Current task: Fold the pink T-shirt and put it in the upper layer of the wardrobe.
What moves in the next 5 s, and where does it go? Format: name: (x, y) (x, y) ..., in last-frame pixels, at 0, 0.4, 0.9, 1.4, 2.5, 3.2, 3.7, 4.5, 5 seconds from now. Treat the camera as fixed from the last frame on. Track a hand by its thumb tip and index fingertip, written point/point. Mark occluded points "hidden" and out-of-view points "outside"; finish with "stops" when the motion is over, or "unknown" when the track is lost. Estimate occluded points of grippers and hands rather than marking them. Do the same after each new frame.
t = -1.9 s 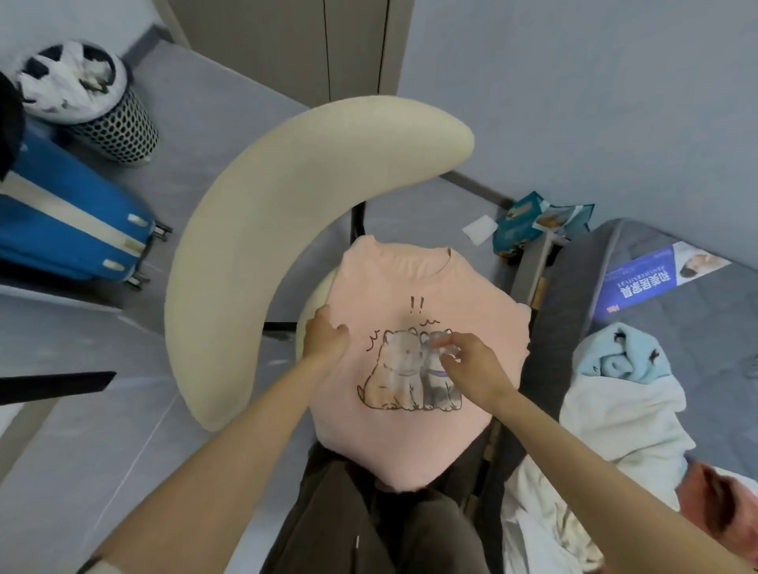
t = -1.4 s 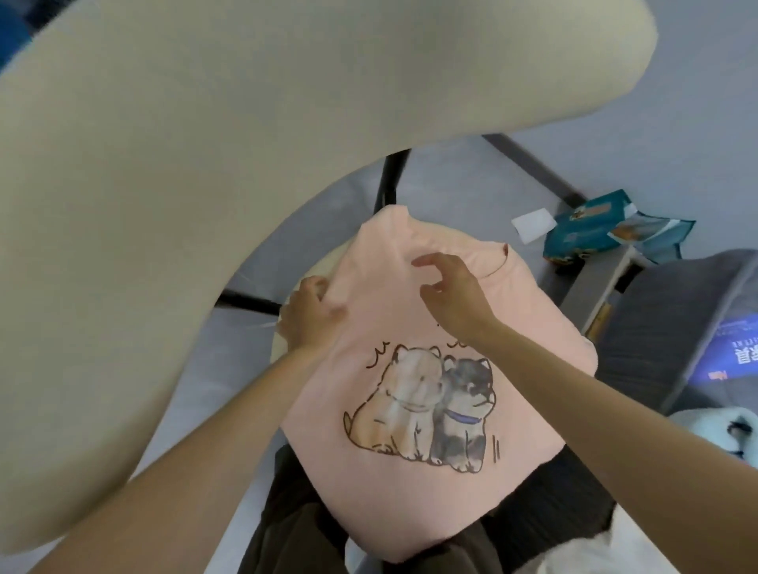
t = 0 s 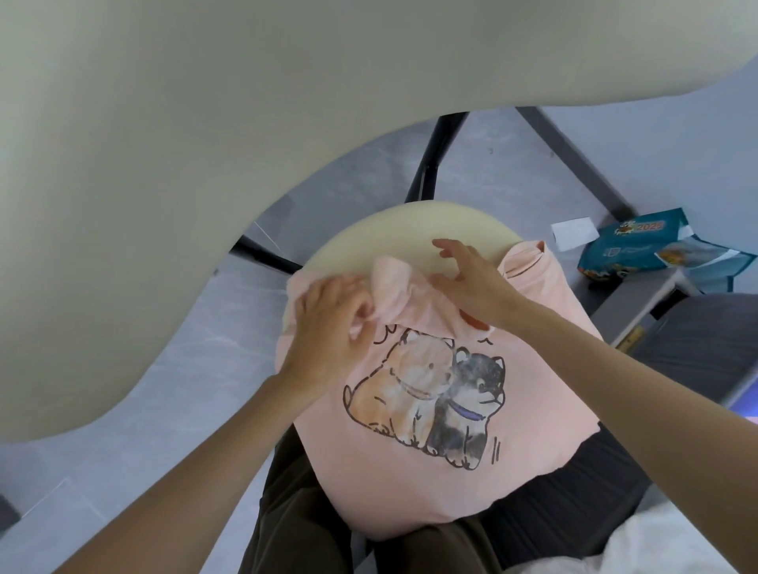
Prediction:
pink T-shirt: (429, 388) (432, 390) (419, 368) (429, 375) (431, 367) (441, 369) (455, 363) (494, 376) (492, 387)
left hand: (373, 322)/(365, 321) (343, 333)/(329, 289) (282, 304)/(294, 307) (347, 335)/(345, 301) (318, 334)/(299, 349) (402, 328)/(408, 299) (556, 356)/(577, 331) (557, 365)/(549, 353) (585, 374)/(617, 340)
right hand: (430, 278)/(429, 246) (411, 284)/(405, 285) (407, 216)/(381, 209) (430, 281)/(436, 277) (394, 220)/(398, 188) (525, 299)/(528, 279) (604, 372)/(614, 362) (599, 408)/(608, 395) (578, 417)/(591, 437)

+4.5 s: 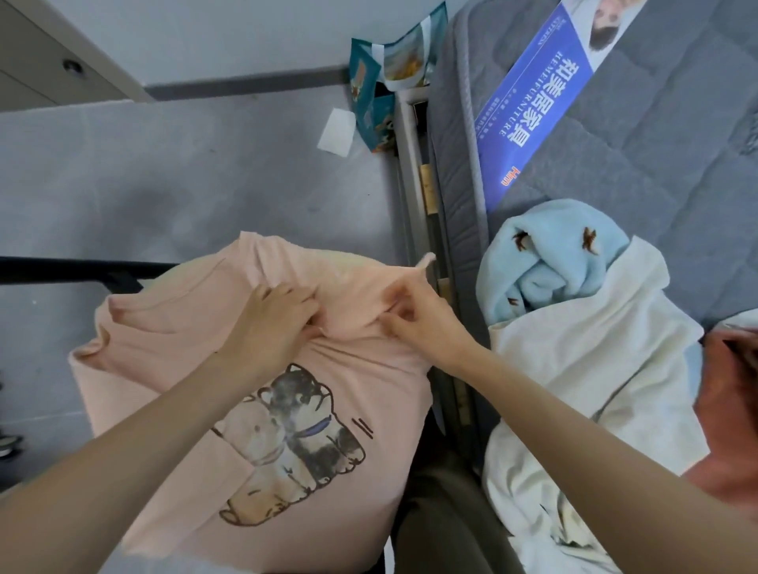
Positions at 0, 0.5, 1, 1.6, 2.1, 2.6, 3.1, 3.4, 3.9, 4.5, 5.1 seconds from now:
pink T-shirt: (282, 396) (285, 409) (316, 381) (263, 418) (257, 433) (262, 407) (260, 408) (256, 412) (249, 492) (278, 487) (259, 461)
left hand: (328, 321)/(322, 314) (350, 305)/(344, 251) (402, 194)/(406, 194) (233, 382)/(240, 365) (109, 424)/(118, 353) (102, 357)/(89, 333) (116, 363)/(74, 328) (102, 360)/(99, 364) (108, 523)/(120, 507) (167, 490)/(167, 441) (71, 434)/(64, 408)
right hand: (385, 317)/(384, 297) (385, 336)/(409, 338) (462, 258)/(503, 263) (321, 427)/(315, 420) (273, 348)/(237, 330) (244, 290)/(224, 289) (277, 271)/(247, 213) (267, 256)/(264, 227) (332, 370)/(315, 390) (311, 424)/(288, 377) (289, 318)/(292, 306)

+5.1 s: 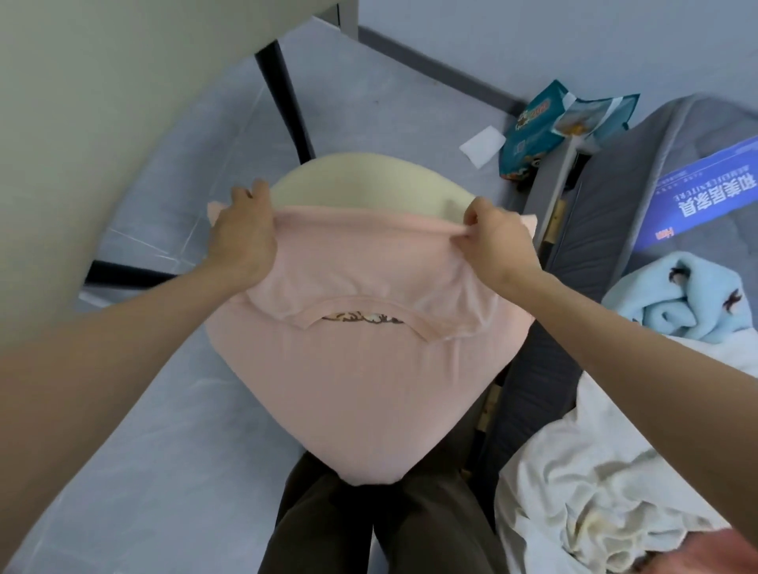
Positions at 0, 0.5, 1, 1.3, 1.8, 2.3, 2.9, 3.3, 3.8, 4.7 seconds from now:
pink T-shirt: (370, 329) (376, 320) (372, 344) (371, 344) (374, 343) (381, 269) (387, 322) (383, 324) (385, 325) (345, 322)
left hand: (251, 219)/(254, 197) (254, 233)/(263, 219) (258, 363)/(263, 353) (284, 302)/(292, 271) (285, 268)/(285, 255) (259, 184)/(281, 145) (256, 371)/(267, 323) (314, 321)/(333, 293) (387, 284)/(377, 271) (298, 228)/(293, 220)
right hand: (462, 232)/(468, 225) (485, 223)/(495, 225) (480, 371)/(482, 352) (469, 326)/(466, 275) (461, 301)/(465, 273) (515, 205)/(517, 186) (492, 386)/(502, 363) (468, 377)/(477, 389) (435, 370)/(436, 370) (386, 280)/(388, 282)

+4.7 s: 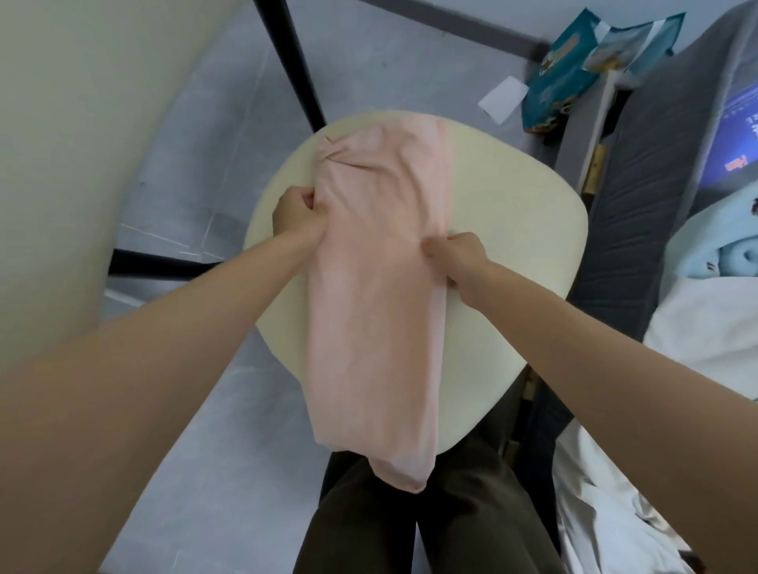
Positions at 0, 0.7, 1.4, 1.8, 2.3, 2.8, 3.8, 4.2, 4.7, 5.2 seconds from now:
pink T-shirt: (379, 296) (378, 288) (377, 303) (372, 361) hidden (444, 328) (423, 344) (389, 368) outside hidden
left hand: (320, 199)/(314, 192) (326, 105)/(328, 116) (338, 233)/(326, 238) (314, 347)/(316, 251) unknown
right hand: (420, 245)/(422, 249) (427, 249)/(427, 248) (440, 241)/(430, 246) (434, 360)/(419, 269) unknown

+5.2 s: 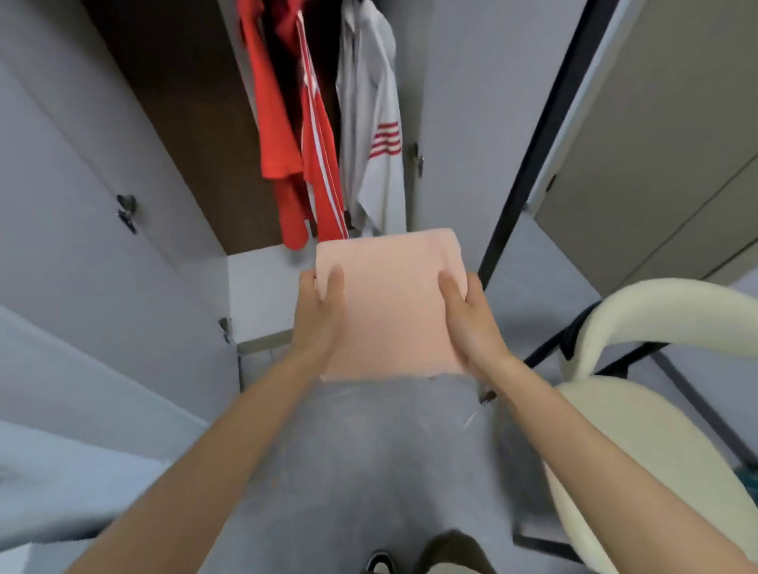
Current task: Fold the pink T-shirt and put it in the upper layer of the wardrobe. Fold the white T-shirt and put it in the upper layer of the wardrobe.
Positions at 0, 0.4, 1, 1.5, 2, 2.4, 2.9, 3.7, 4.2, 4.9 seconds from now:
pink T-shirt: (391, 305) outside outside outside outside outside outside outside outside hidden
left hand: (333, 264)/(330, 270) outside outside outside outside outside outside outside (366, 42)/(396, 3) outside
right hand: (447, 270)/(442, 283) outside outside outside outside outside outside outside (471, 64)/(461, 45) outside

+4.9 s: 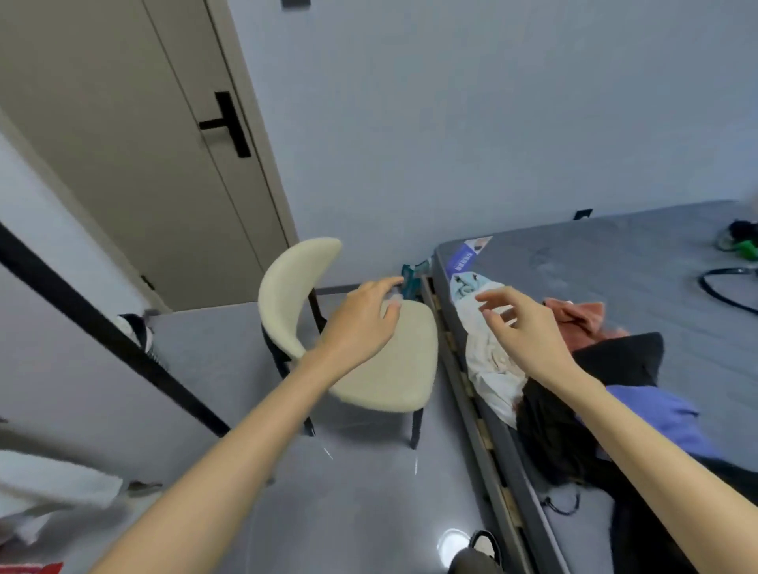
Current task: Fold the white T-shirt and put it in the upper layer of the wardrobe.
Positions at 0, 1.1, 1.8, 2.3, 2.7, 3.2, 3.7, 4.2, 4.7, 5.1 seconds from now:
white T-shirt: (491, 355) (491, 355) (494, 357) (496, 347) (499, 312) (448, 315) (369, 321) (388, 310) (374, 284) (349, 174)
left hand: (398, 297)/(402, 271) (508, 303)/(510, 296) (495, 305)/(503, 306) (490, 307)/(491, 296) (515, 245)/(516, 243) (447, 225)/(458, 213) (305, 237)/(286, 259) (345, 256)/(327, 258) (321, 187)/(312, 187) (288, 108)/(284, 111)
right hand: (487, 310)/(475, 302) (546, 318)/(540, 316) (524, 336)/(527, 332) (534, 299)/(531, 293) (537, 253)/(540, 247) (514, 282)/(502, 280) (453, 202)/(472, 212) (430, 229)/(443, 222) (434, 188)/(432, 188) (427, 99)/(422, 98)

